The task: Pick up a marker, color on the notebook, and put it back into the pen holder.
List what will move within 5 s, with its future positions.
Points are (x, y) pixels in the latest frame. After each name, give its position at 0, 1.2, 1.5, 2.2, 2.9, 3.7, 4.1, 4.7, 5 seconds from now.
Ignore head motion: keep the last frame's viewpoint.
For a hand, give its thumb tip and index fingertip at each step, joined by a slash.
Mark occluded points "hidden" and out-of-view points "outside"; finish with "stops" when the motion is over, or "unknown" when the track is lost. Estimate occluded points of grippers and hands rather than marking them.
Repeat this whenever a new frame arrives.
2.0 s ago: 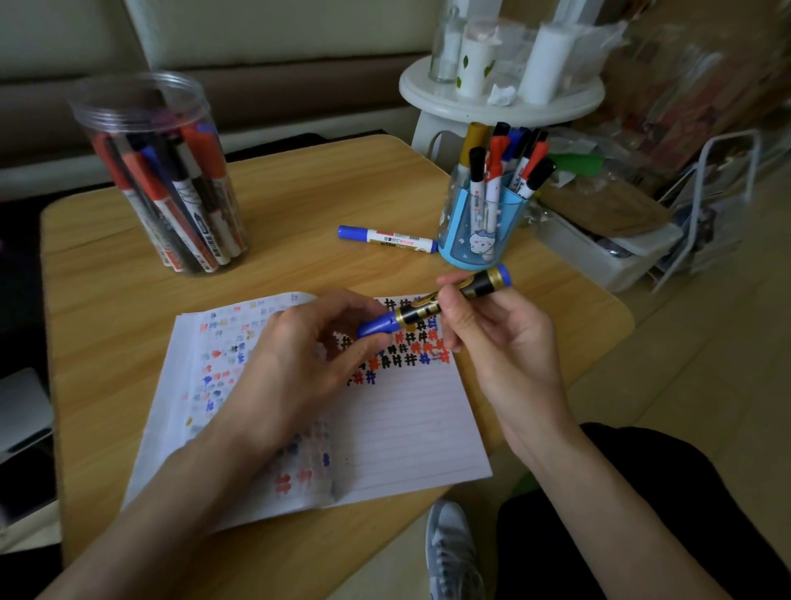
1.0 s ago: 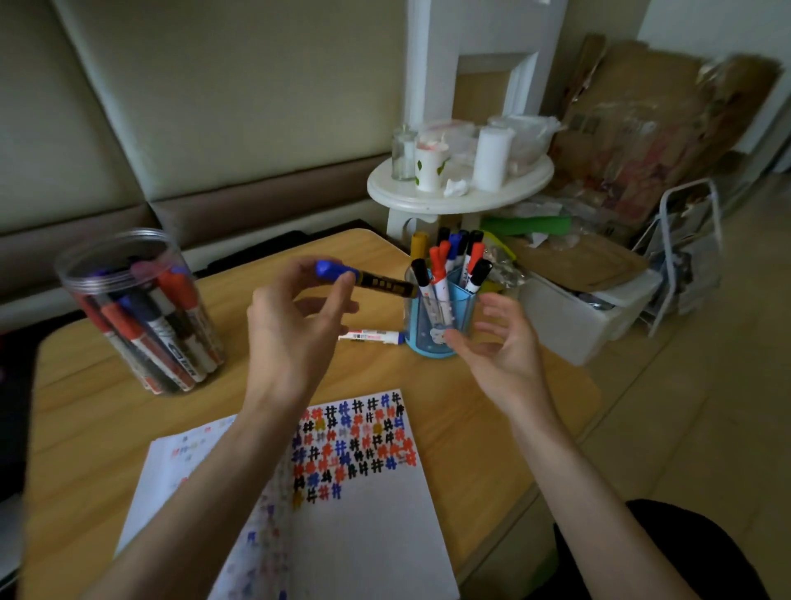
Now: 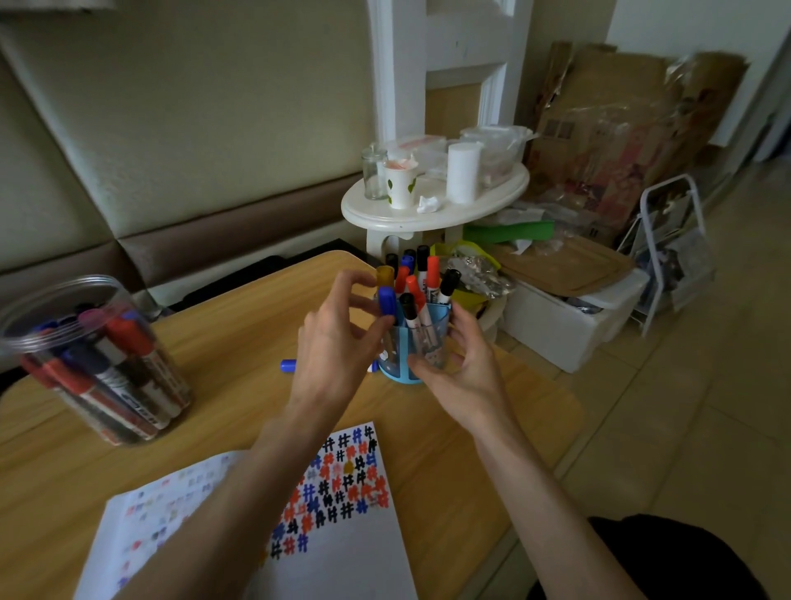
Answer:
white marker with blue end: (294, 366) (313, 376) (272, 424) (305, 498) (308, 498) (285, 515) (300, 506) (310, 501) (309, 502)
blue marker cap: (288, 366) (289, 371) (246, 420) (275, 526) (268, 519) (261, 536) (269, 525) (283, 519) (287, 514)
left hand: (390, 319)/(374, 278) (234, 503)/(254, 448) (231, 505)/(214, 425) (292, 546)/(294, 492) (283, 523)/(296, 489) (277, 538)/(285, 539) (282, 521)/(289, 546) (300, 517)/(310, 526) (299, 515)/(312, 522)
right hand: (407, 359)/(443, 300) (321, 381)/(320, 360) (294, 431)/(284, 415) (317, 483)/(319, 476) (302, 495)/(301, 487) (293, 487)/(295, 529) (295, 478)/(309, 522) (303, 467)/(314, 520) (301, 470)/(303, 531)

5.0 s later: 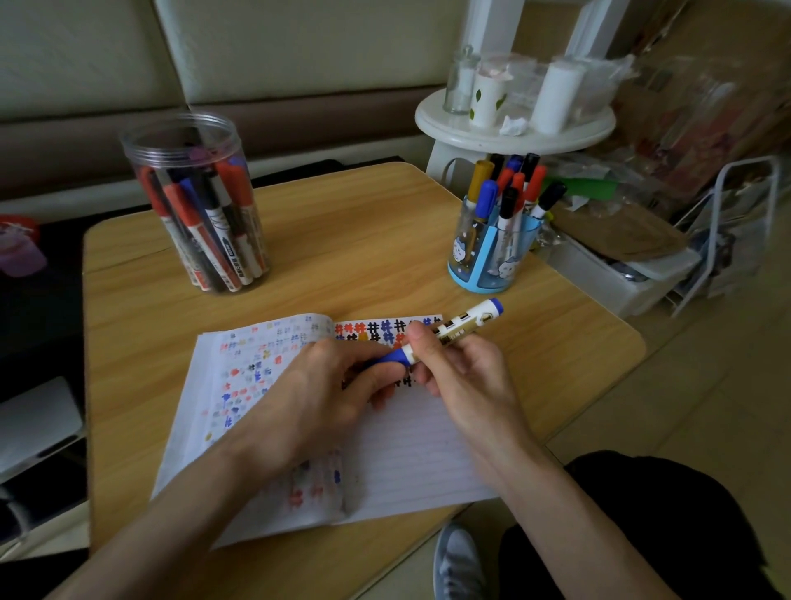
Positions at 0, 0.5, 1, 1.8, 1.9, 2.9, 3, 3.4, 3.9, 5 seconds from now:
white marker with blue end: (431, 340) (427, 340) (428, 338) (476, 323) (461, 338) (441, 352) (438, 354) (444, 353) (441, 353) (450, 338)
blue marker cap: (388, 360) (386, 363) (384, 357) (342, 358) (342, 363) (338, 369) (339, 369) (340, 370) (341, 369) (354, 372)
left hand: (399, 362)/(405, 373) (394, 363)/(389, 395) (393, 363)/(397, 386) (361, 365)/(370, 360) (364, 365)/(369, 359) (349, 376)/(365, 351) (350, 377)/(366, 352) (353, 379)/(366, 355) (355, 377)/(367, 351) (365, 385)/(362, 362)
right hand: (409, 323)/(413, 369) (411, 329)/(402, 359) (413, 328)/(403, 352) (443, 324)/(442, 344) (421, 338)/(421, 352) (400, 364)/(404, 370) (399, 368)/(404, 372) (402, 367)/(406, 367) (400, 364)/(404, 369) (412, 347)/(413, 345)

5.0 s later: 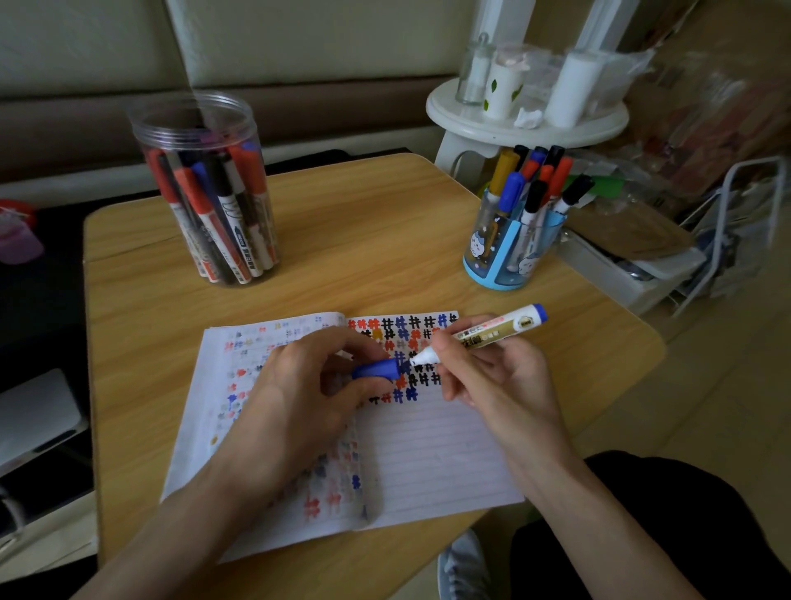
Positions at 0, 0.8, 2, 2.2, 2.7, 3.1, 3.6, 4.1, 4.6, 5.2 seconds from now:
white marker with blue end: (478, 336) (445, 345) (449, 270) (486, 225) (576, 171) (566, 187) (573, 154) (564, 181) (543, 203) (551, 200)
blue marker cap: (377, 370) (384, 360) (402, 271) (451, 215) (573, 127) (573, 143) (581, 109) (575, 140) (552, 178) (558, 183)
left hand: (388, 384)/(385, 360) (398, 374)/(394, 350) (442, 279)/(428, 260) (491, 226)/(480, 201) (588, 149)/(593, 109) (586, 163)/(579, 118) (575, 132)/(590, 80) (598, 156)/(573, 135) (564, 168)/(545, 139) (502, 208)/(486, 158)
right hand: (440, 346)/(438, 343) (454, 338)/(432, 347) (506, 271)/(506, 253) (535, 246)/(538, 224) (570, 236)/(584, 214) (566, 237)/(595, 208) (567, 239)/(599, 206) (565, 237)/(593, 202) (566, 238)/(591, 205) (537, 256)/(542, 239)

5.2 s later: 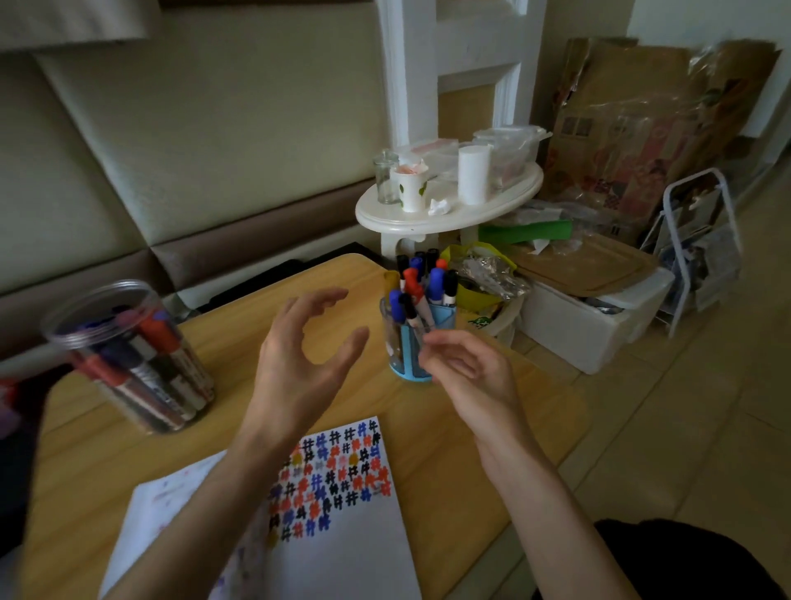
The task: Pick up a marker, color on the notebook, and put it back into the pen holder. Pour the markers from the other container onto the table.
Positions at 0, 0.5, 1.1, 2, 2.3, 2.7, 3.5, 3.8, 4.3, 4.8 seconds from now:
clear plastic jar: (132, 359) (132, 359) (149, 354) (247, 404) (269, 386) (260, 382) (263, 362) (281, 354) (293, 350) (309, 355)
large bunch of assorted markers: (138, 372) (138, 372) (155, 361) (262, 405) (279, 385) (270, 380) (254, 371) (260, 371) (251, 386) (248, 393)
pink marker: hidden hidden (135, 315) hidden hidden hidden (240, 354) (239, 359) (266, 346) (270, 359)
left hand: (361, 334)/(344, 291) (162, 418)/(139, 381) (185, 357)/(100, 319) (151, 414)/(107, 315) (205, 377)/(189, 333) (194, 372)/(183, 344) (197, 368)/(202, 339) (233, 411)/(214, 348) (240, 436)/(230, 360) (242, 429)/(242, 359)
right hand: (419, 359)/(421, 343) (251, 430)/(258, 391) (223, 424)/(241, 376) (266, 483)/(289, 346) (281, 395)/(337, 293) (269, 338)/(316, 292) (273, 328)/(298, 275) (278, 323)/(301, 267) (290, 325)/(313, 264) (299, 330)/(323, 267)

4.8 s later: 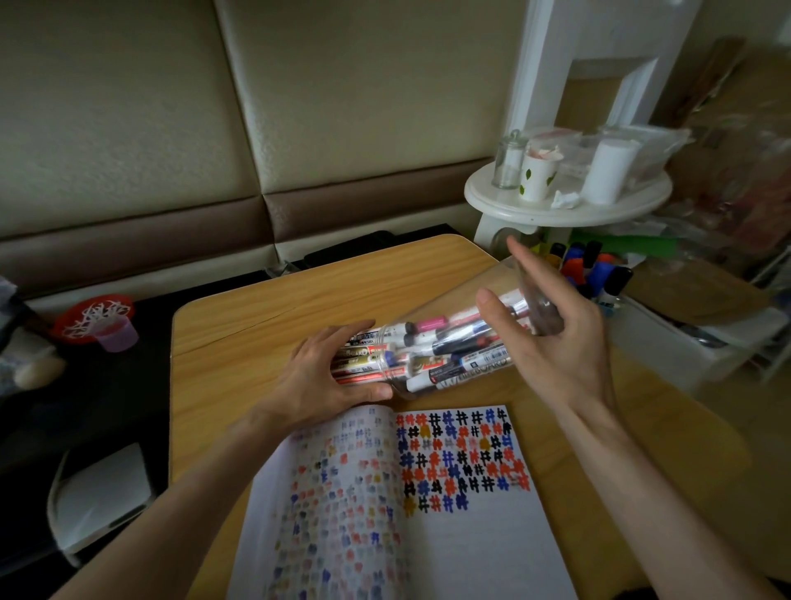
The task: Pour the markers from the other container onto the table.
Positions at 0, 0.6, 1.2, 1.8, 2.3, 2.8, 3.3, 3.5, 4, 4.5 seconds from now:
clear plastic jar: (472, 329) (520, 349) (581, 367) (591, 370) (641, 378) (666, 390) (629, 394) (615, 390) (584, 382) (586, 381)
large bunch of assorted markers: (376, 355) (378, 371) (405, 376) (410, 377) (413, 374) (416, 376) (402, 373) (398, 374) (386, 374) (389, 375)
small bunch of red and black markers: hidden hidden (577, 387) (585, 390) (636, 403) (662, 416) (624, 417) (609, 412) (582, 404) (584, 403)
pink marker: (420, 325) (424, 345) (437, 344) (446, 333) (446, 333) (451, 346) (436, 348) (431, 346) (430, 342) (431, 338)
left hand: (390, 389)/(375, 320) (400, 419)/(393, 332) (411, 356)/(412, 332) (411, 341)/(413, 332) (409, 337)/(415, 328) (412, 335)/(419, 330) (407, 332)/(395, 335) (407, 333)/(396, 328) (396, 329)/(391, 323) (398, 337)/(401, 317)
right hand: (482, 302)/(512, 241) (532, 324)/(571, 259) (609, 336)/(652, 272) (625, 336)/(671, 276) (686, 339)/(734, 283) (728, 345)/(782, 287) (699, 349)/(738, 288) (683, 349)/(719, 284) (650, 338)/(688, 278) (655, 338)/(683, 275)

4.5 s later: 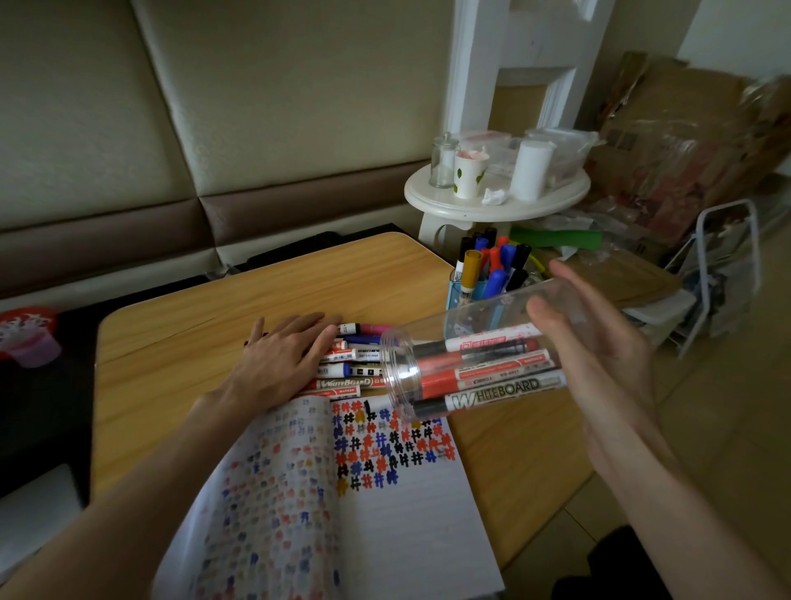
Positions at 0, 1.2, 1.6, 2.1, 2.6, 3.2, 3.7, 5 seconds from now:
clear plastic jar: (484, 351) (482, 352) (471, 347) (402, 345) (393, 337) (375, 353) (400, 354) (453, 352)
large bunch of assorted markers: (320, 365) (318, 363) (249, 367) stops
small bunch of red and black markers: (483, 371) (482, 372) (474, 367) (393, 365) (391, 356) (354, 375) (333, 384) (327, 402)
pink marker: (365, 329) (356, 321) (337, 323) stops
left hand: (330, 328)/(337, 311) (328, 326)/(332, 306) (315, 303)/(352, 303) (271, 317)/(310, 288) (320, 360)/(293, 274) (328, 377)/(289, 290) (274, 339)/(321, 333) (332, 428)/(330, 389)
right hand: (534, 307)/(557, 252) (534, 309)/(558, 255) (528, 299)/(552, 243) (459, 296)/(479, 246) (468, 285)/(483, 246) (439, 301)/(456, 258) (449, 300)/(469, 260) (515, 294)/(523, 263)

